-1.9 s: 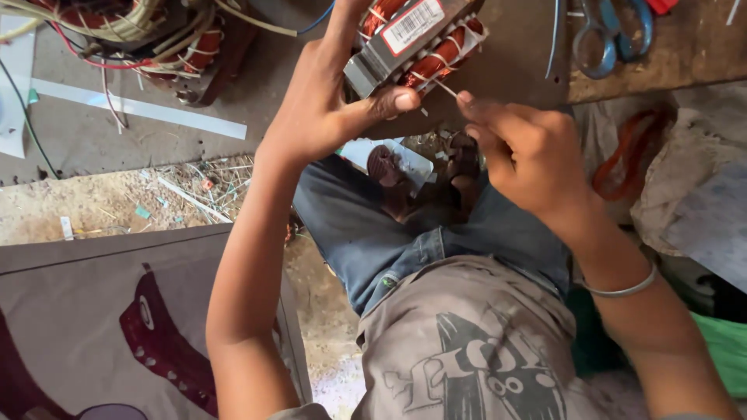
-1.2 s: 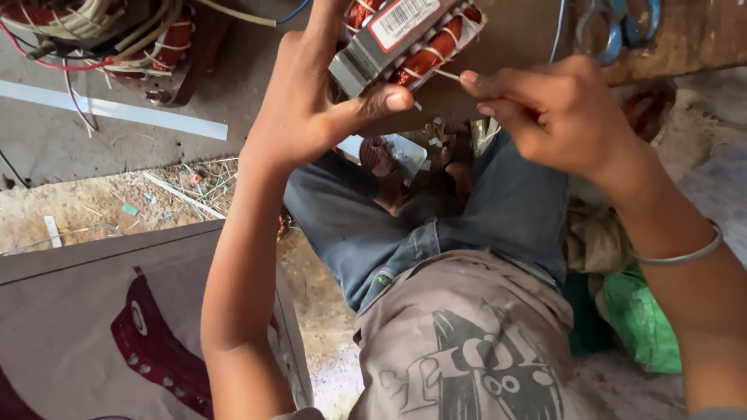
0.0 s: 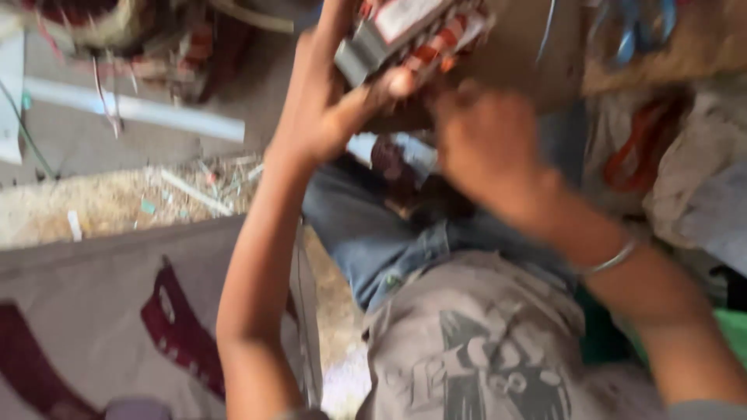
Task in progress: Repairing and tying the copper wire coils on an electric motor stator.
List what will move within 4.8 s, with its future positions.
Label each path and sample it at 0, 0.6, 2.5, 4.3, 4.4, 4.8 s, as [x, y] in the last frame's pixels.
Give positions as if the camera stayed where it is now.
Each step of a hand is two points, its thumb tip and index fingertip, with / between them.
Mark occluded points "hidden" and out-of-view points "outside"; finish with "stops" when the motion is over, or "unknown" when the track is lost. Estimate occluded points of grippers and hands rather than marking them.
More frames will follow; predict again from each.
small motor stator with copper coils: [411, 33] [419, 31] [454, 22] hidden [430, 50] [443, 14]
red-handled screwdriver: [449, 87] [465, 124] [434, 119] [454, 128] [442, 123] [427, 119]
left hand: [405, 84]/outside [412, 89]/outside [493, 17]/outside unknown
right hand: [447, 116]/[439, 92] [464, 140]/[461, 107] [422, 166]/[439, 189] [483, 167]/[499, 185] [459, 164]/[478, 186] [415, 166]/[435, 183]

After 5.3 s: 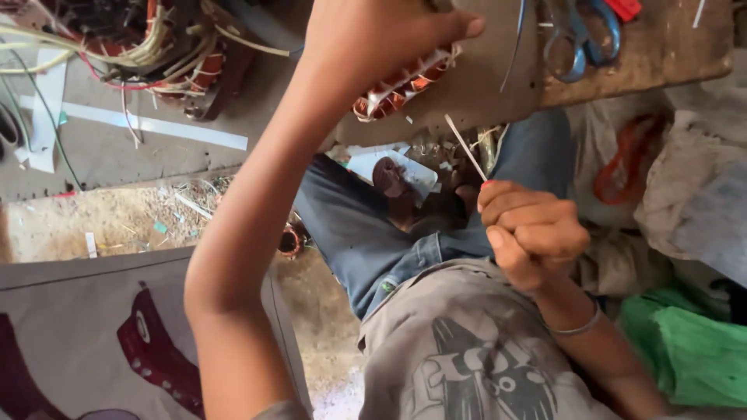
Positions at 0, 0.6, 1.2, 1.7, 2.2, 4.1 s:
small motor stator with copper coils: [409, 68] [397, 52] [396, 53] [401, 49] [412, 86] [413, 68]
red-handled screwdriver: [483, 178] [442, 160] [455, 154] [466, 147] [475, 138] [419, 128]
left hand: [474, 23]/[418, 15] [450, 47]/[395, 33] [452, 45]/[405, 33] [468, 32]/[436, 49] [465, 22]/[402, 46] [420, 20]/[380, 13]
right hand: [497, 231]/[534, 245] [455, 204]/[494, 216] [485, 196]/[517, 206] [500, 192]/[538, 193] [531, 164]/[553, 173] [433, 163]/[469, 180]

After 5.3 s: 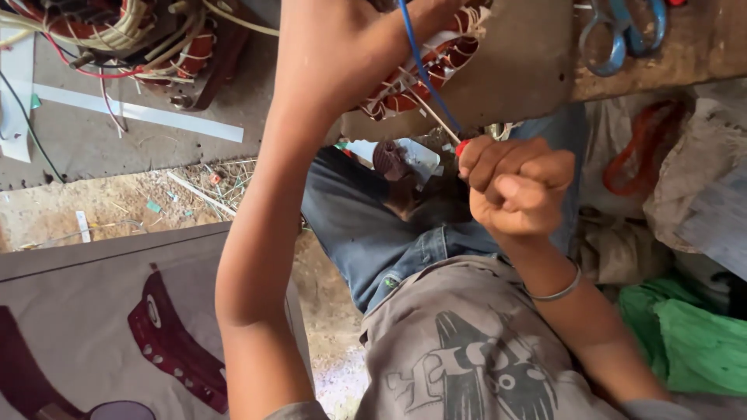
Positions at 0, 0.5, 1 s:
right hand: [505, 188]/[529, 194] [511, 176]/[534, 191] [529, 176]/[543, 192]

